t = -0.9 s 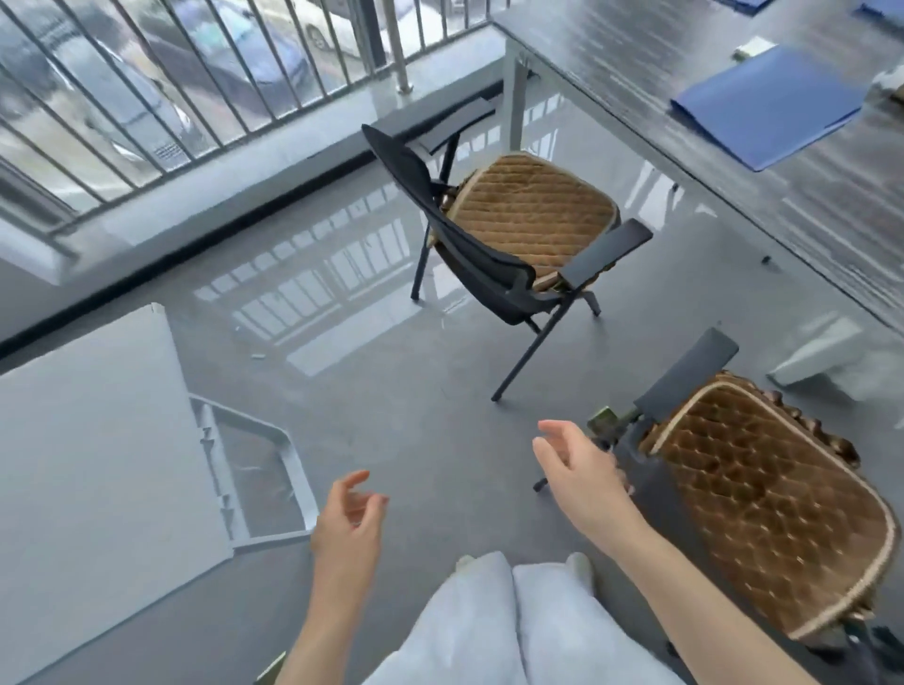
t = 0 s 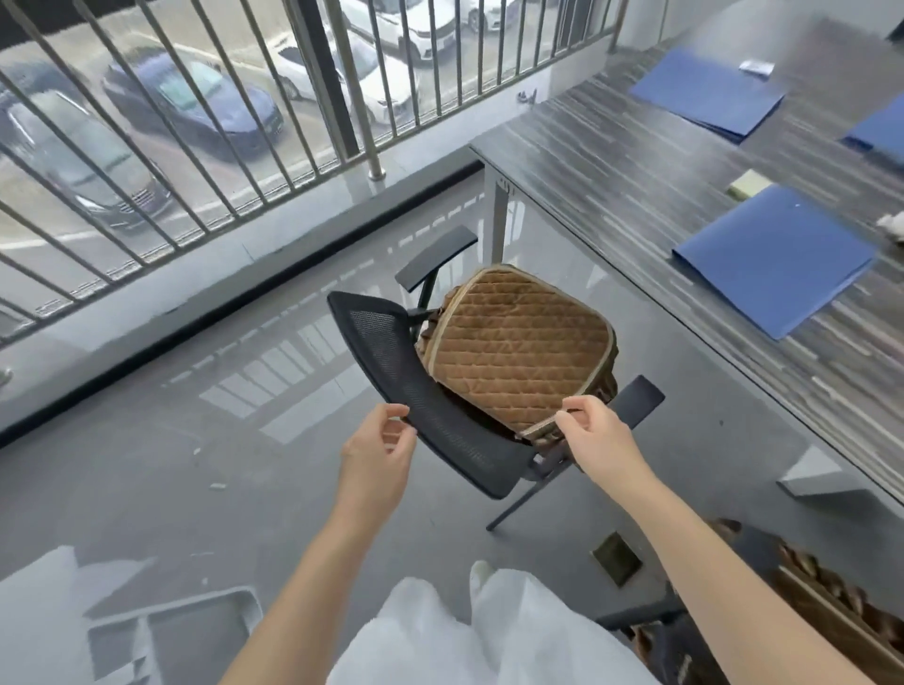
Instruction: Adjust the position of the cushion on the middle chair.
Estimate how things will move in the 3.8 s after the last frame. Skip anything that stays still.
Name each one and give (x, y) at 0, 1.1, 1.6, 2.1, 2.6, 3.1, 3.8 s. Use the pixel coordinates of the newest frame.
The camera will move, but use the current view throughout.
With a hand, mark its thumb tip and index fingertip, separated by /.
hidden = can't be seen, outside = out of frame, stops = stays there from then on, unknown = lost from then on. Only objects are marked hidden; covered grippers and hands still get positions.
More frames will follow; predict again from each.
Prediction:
brown quilted seat cushion: (520, 349) (517, 327) (518, 345) (514, 355) (510, 357) stops
left hand: (407, 429)/(411, 415) (460, 326)/(449, 328) (453, 339)/(433, 327) (440, 334)/(433, 321) (457, 314)/(456, 307) (494, 301)/(478, 294) (481, 300)/(474, 291)
right hand: (562, 407)/(562, 396) (548, 375)/(553, 384) (565, 392)/(589, 407) (556, 416)/(574, 425) (567, 401)/(583, 406) (589, 358)/(620, 379) (604, 374)/(622, 381)

